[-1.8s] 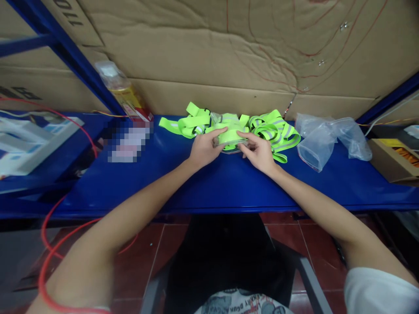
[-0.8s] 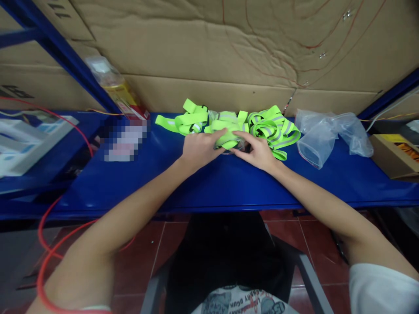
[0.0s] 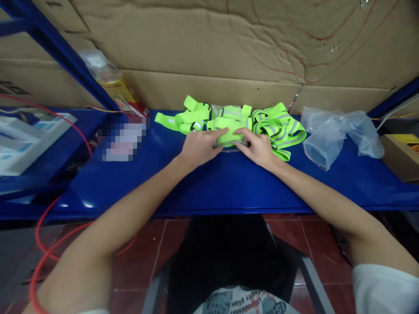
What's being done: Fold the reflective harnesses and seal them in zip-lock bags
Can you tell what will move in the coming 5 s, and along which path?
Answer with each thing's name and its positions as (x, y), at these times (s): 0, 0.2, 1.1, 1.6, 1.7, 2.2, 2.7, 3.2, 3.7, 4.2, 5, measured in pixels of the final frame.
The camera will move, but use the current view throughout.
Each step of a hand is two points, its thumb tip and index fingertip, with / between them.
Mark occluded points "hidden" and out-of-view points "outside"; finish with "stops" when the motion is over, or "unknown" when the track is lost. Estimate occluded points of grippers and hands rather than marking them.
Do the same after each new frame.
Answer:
zip-lock bag with folded neon harness: (230, 130) (230, 128) (231, 124) stops
left hand: (223, 146)/(227, 130) (221, 144)/(227, 131) (225, 144)/(229, 126) (223, 137)/(226, 136) (223, 138)/(227, 135) (221, 135)/(221, 136) (218, 134)/(221, 135) (217, 132)/(219, 133) (218, 132)/(221, 133) (222, 134)/(221, 136) (225, 136)/(226, 138)
right hand: (237, 143)/(234, 134) (239, 141)/(235, 134) (234, 149)/(238, 131) (239, 141)/(231, 129) (239, 141)/(230, 130) (242, 136)/(234, 131) (242, 136)/(237, 131) (243, 136)/(237, 131) (242, 136)/(235, 131) (240, 137)/(234, 134) (244, 137)/(241, 139)

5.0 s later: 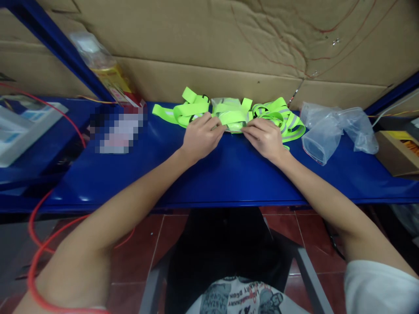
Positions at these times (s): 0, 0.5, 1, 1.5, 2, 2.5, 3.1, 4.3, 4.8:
zip-lock bag with folded neon harness: (230, 116) (231, 116) (230, 116) (231, 116) (231, 115) (232, 115) (232, 116) (232, 121) (240, 126)
neon reflective harness with black buckle: (186, 110) (186, 110) (186, 110) (186, 110) (186, 110) (186, 110) (186, 110) (186, 110) (194, 109)
left hand: (224, 130)/(225, 132) (226, 133)/(227, 134) (228, 135)/(228, 134) (229, 134)/(228, 135) (231, 137)/(230, 137) (233, 140)/(233, 140) (235, 140)/(233, 140) (210, 106)/(197, 127) (202, 115)/(193, 104)
right hand: (243, 131)/(241, 133) (243, 132)/(239, 134) (244, 133)/(240, 136) (243, 134)/(240, 135) (242, 138)/(237, 138) (241, 138)/(236, 140) (241, 140)/(237, 143) (242, 134)/(245, 114) (253, 123)/(241, 115)

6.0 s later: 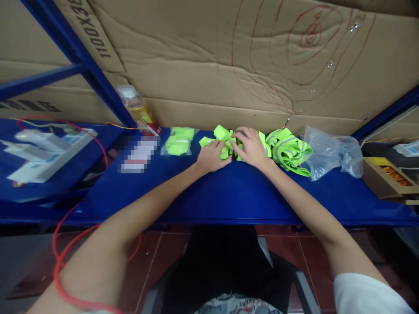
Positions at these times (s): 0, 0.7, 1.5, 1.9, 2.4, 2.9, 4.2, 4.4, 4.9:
neon reflective harness with black buckle: (224, 141) (224, 138) (226, 152) (225, 147) (225, 146) (227, 149) (225, 151) (225, 151) (222, 148)
left hand: (230, 156)/(224, 147) (207, 137)/(211, 134) (212, 138)/(209, 136) (218, 151)/(201, 131) (220, 159)/(214, 151) (226, 173)/(224, 143) unknown
right hand: (230, 143)/(230, 138) (229, 157)/(233, 135) (247, 135)/(240, 143) (227, 166)/(231, 158) (233, 154)/(236, 135) (239, 153)/(233, 148) (246, 153)/(243, 157) (245, 157)/(239, 161) (239, 159)/(232, 146)

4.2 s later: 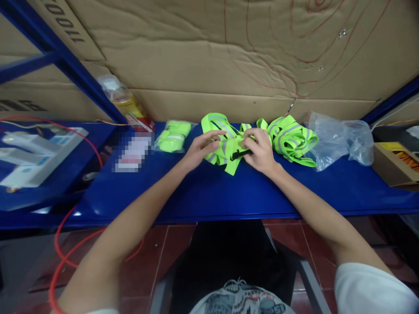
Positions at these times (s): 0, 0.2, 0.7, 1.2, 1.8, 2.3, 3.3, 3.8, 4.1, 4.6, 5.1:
neon reflective harness with black buckle: (223, 144) (223, 143) (219, 140) (215, 140) (221, 143) (220, 143) outside (288, 255) (251, 199) (225, 185) (227, 177)
right hand: (247, 145)/(243, 149) (245, 149)/(239, 154) (239, 151)/(231, 138) (235, 150)/(225, 138) (240, 142)/(233, 138) (230, 166)/(242, 155) unknown

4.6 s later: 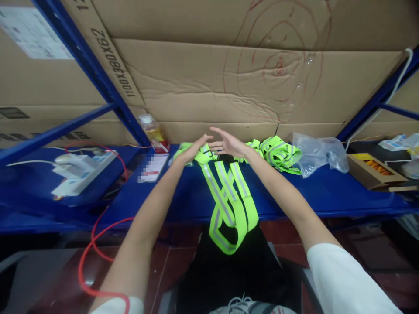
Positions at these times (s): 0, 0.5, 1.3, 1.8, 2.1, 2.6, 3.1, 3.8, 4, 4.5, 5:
neon reflective harness with black buckle: (227, 192) (228, 187) (227, 184) (229, 177) (219, 177) (228, 179) (228, 181) (226, 177) (226, 176) (226, 179) (231, 180)
left hand: (216, 142)/(218, 142) (206, 160)/(213, 159) (206, 159)/(203, 153) (194, 140)/(187, 143) (185, 117)/(182, 127) (192, 148)/(187, 150) (201, 156)/(187, 148) (199, 144)/(185, 145) (200, 145)/(186, 144) (201, 140)/(193, 144) (207, 148)/(206, 153)
right hand: (214, 130)/(208, 133) (245, 158)/(239, 150) (255, 155)/(258, 153) (263, 147)/(269, 156) (262, 161)/(264, 168) (256, 153)/(260, 153) (254, 155)/(261, 150) (256, 147)/(265, 148) (259, 145)/(265, 145) (257, 141)/(261, 145) (263, 140)/(261, 152)

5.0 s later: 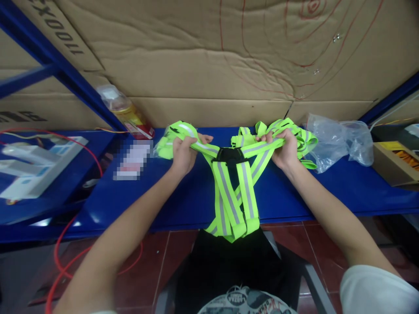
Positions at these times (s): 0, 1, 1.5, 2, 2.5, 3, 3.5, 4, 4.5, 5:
neon reflective harness with black buckle: (232, 179) (228, 196) (229, 197) (228, 196) (227, 193) (228, 194) (224, 195) (225, 195) (226, 197) (231, 188)
left hand: (200, 137)/(199, 143) (236, 184)/(227, 179) (235, 175)/(231, 171) (233, 173)/(231, 166) (223, 161)/(221, 165) (224, 171)/(214, 171) (224, 169)/(214, 170) (230, 178)/(228, 157) (226, 169)/(234, 157) (238, 174)/(229, 143)
right hand: (276, 126)/(271, 141) (244, 153)/(247, 163) (235, 173)/(242, 173) (234, 177)/(236, 173) (234, 179)/(229, 163) (236, 171)/(230, 165) (234, 173)/(238, 167) (237, 163)/(242, 161) (233, 168)/(244, 165) (238, 156)/(248, 157)

